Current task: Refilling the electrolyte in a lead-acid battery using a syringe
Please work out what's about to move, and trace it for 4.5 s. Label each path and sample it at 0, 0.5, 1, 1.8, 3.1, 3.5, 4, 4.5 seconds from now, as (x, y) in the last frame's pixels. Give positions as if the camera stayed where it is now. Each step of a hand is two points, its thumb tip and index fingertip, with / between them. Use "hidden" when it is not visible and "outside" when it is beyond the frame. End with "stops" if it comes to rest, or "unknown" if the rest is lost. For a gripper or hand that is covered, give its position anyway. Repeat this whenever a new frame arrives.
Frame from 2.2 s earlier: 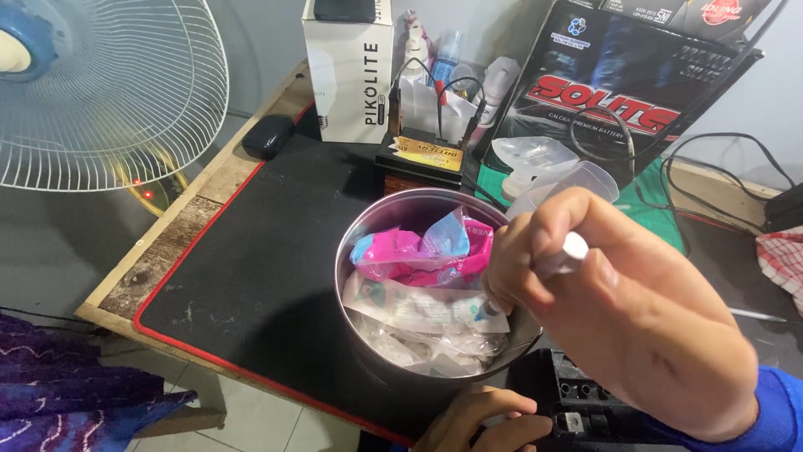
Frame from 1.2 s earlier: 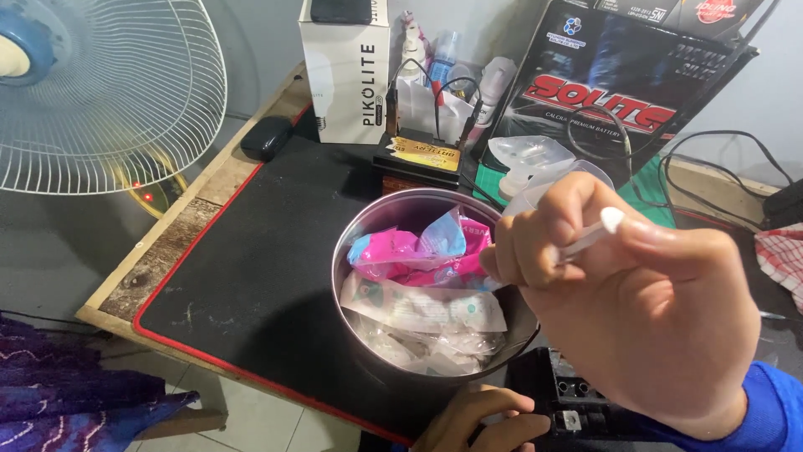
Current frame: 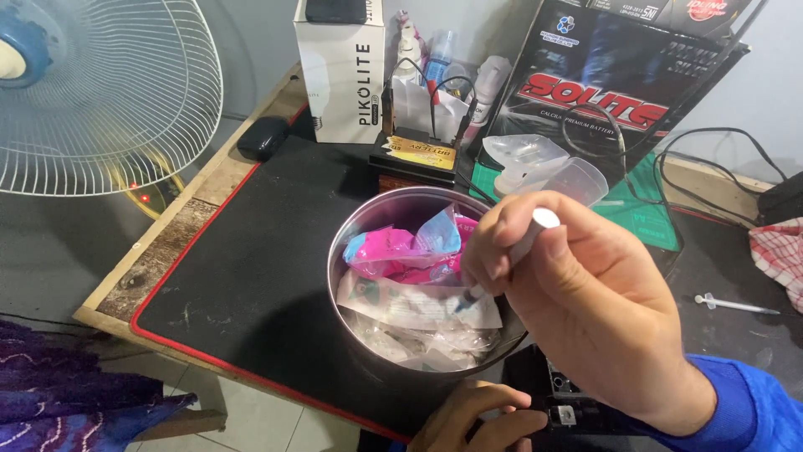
clear syringe with white plunger and blue tip: (512, 256) (559, 231) (574, 254) (590, 235) (535, 251) (567, 253) (536, 236) (538, 238)
right hand: (545, 232)/(507, 250) (625, 200)/(549, 226) (595, 242)/(579, 252) (633, 225)/(563, 265) (559, 246)/(520, 262) (616, 230)/(557, 267) (565, 223)/(517, 234) (555, 235)/(515, 256)

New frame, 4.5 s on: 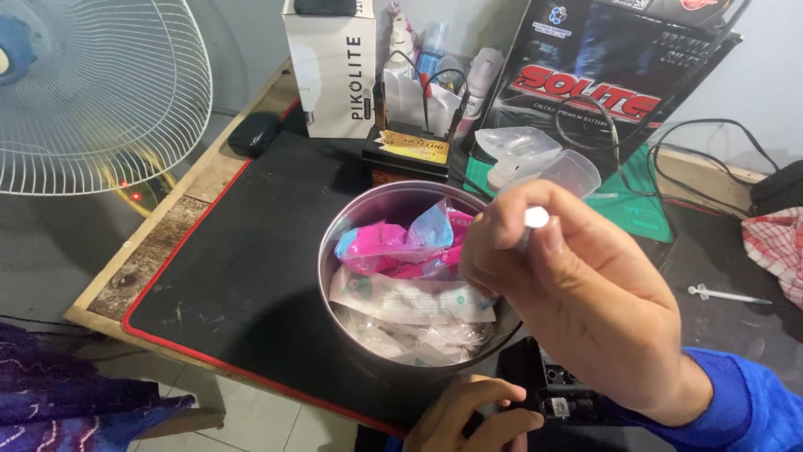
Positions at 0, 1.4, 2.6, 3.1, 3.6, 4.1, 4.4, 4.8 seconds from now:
clear syringe with white plunger and blue tip: (527, 231) (780, 337) (723, 386) (692, 393) (705, 373) (688, 381) hidden hidden
left hand: (517, 408)/(542, 413) (566, 429)/(549, 384) (592, 439)/(565, 368) (611, 437)/(592, 369) (720, 399)/(757, 384) (726, 402)/(729, 402) (731, 393)/(742, 400) (772, 381)/(789, 389)
right hand: (544, 228)/(504, 249) outside/(762, 320) (721, 395)/(685, 386) (747, 425)/(673, 327) (664, 370)/(669, 387) (657, 380)/(671, 400) (661, 377)/(694, 413) (645, 380)/(707, 409)

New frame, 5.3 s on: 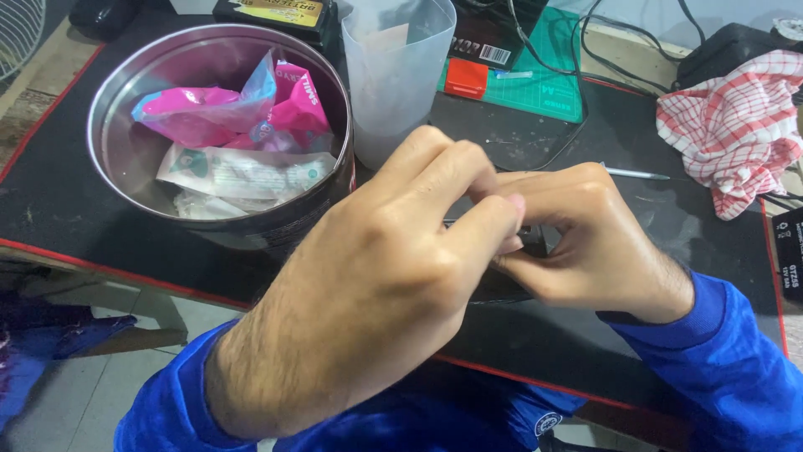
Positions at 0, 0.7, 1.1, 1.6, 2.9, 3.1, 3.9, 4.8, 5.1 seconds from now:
clear syringe with white plunger and blue tip: hidden hidden hidden hidden (528, 185) hidden hidden (532, 205) (487, 220)
left hand: (462, 201)/(482, 224) (491, 205)/(487, 240) (519, 167)/(513, 228) (525, 150)/(524, 222) (541, 163)/(597, 123) (515, 184)/(571, 161) (492, 228)/(533, 189) (434, 289)/(416, 217) (419, 290)/(400, 220)
right hand: (488, 232)/(521, 255) (488, 223)/(511, 250) (522, 226)/(536, 249) (531, 230)/(553, 248) (483, 232)/(487, 225) (489, 228)/(510, 240) (478, 228)/(496, 241) (524, 205)/(500, 208) (488, 210)/(468, 214)

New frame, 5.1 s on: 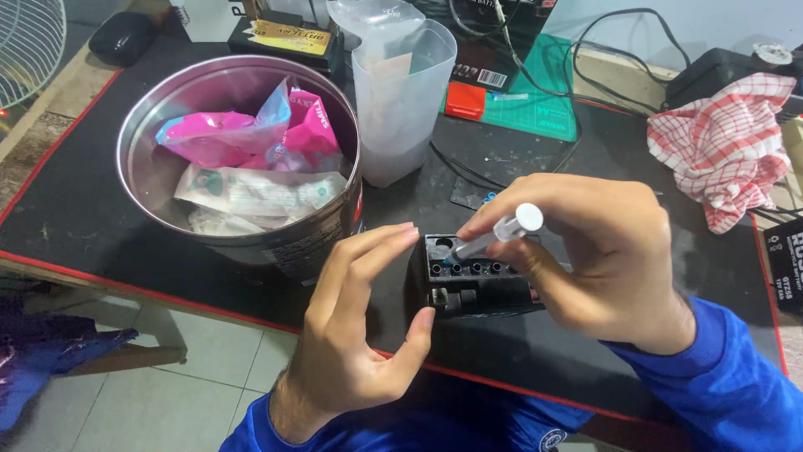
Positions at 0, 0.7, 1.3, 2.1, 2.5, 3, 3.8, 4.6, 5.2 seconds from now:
clear syringe with white plunger and blue tip: (492, 237) (460, 241) hidden hidden hidden hidden hidden hidden hidden
left hand: (427, 304)/(409, 237) (426, 302)/(417, 239) (450, 246)/(473, 213) (473, 205)/(481, 223) (497, 185)/(495, 217) (481, 168)/(490, 236) (483, 134)/(496, 202) (516, 155)/(524, 190) (517, 190)/(509, 214)
right hand: (492, 228)/(473, 232) (459, 233)/(446, 242) (460, 236)/(467, 244) (471, 237)/(486, 258) (484, 242)/(467, 246) (486, 251)/(514, 263) (483, 261)/(521, 265) (486, 253)/(505, 264) (472, 247)/(489, 258)

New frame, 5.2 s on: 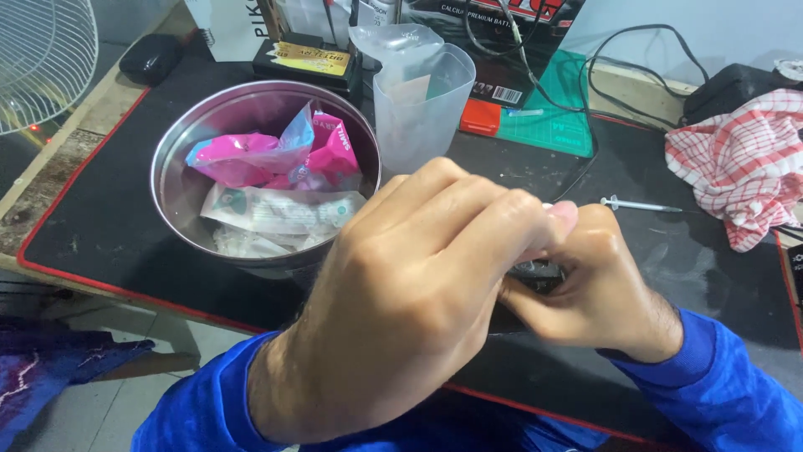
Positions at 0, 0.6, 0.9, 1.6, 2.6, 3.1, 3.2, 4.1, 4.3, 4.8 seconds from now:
clear syringe with white plunger and blue tip: hidden hidden (500, 229) hidden (513, 236) (491, 256) (490, 254) (536, 186) (450, 152) (347, 77)
round metal tin holding wrappers: (265, 180) (265, 180) (265, 180) (265, 180) (265, 180) (265, 180) (265, 180) (268, 199) (282, 196) (288, 194)
left hand: (539, 219)/(530, 240) (492, 225)/(551, 207) (462, 251)/(524, 228) (463, 268)/(511, 238) (511, 254)/(519, 163) (243, 285)/(73, 205) (294, 295)/(104, 174) (342, 290)/(140, 188) (335, 293)/(155, 178) (324, 300)/(170, 178)
right hand: (488, 264)/(505, 276) (486, 265)/(512, 279) (472, 264)/(490, 274) (476, 262)/(475, 275) (474, 272)/(478, 272) (474, 271)/(463, 262) (474, 265)/(463, 263) (674, 105)/(696, 151) (590, 59)/(629, 104) (313, 27)/(405, 111)

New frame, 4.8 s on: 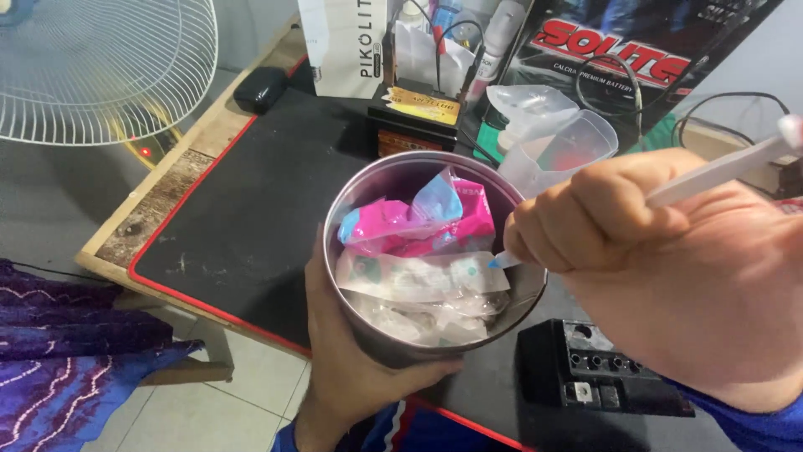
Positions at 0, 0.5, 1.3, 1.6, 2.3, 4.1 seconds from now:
clear syringe with white plunger and blue tip: hidden hidden hidden outside hidden (604, 370)
round metal tin holding wrappers: (435, 257) (434, 259) (424, 258) (417, 253) (417, 253) hidden
small black battery with six open cells: (605, 369) (605, 369) (605, 369) (605, 369) (646, 390) (465, 166)
left hand: (454, 366)/(319, 229) (457, 366)/(321, 229) (435, 372)/(309, 241) (453, 442)/(464, 442) (658, 449)/(608, 301) (471, 304)/(439, 52)
right hand: (699, 183)/(671, 229) (716, 176)/(649, 236) outside outside (689, 442)/(712, 363) unknown

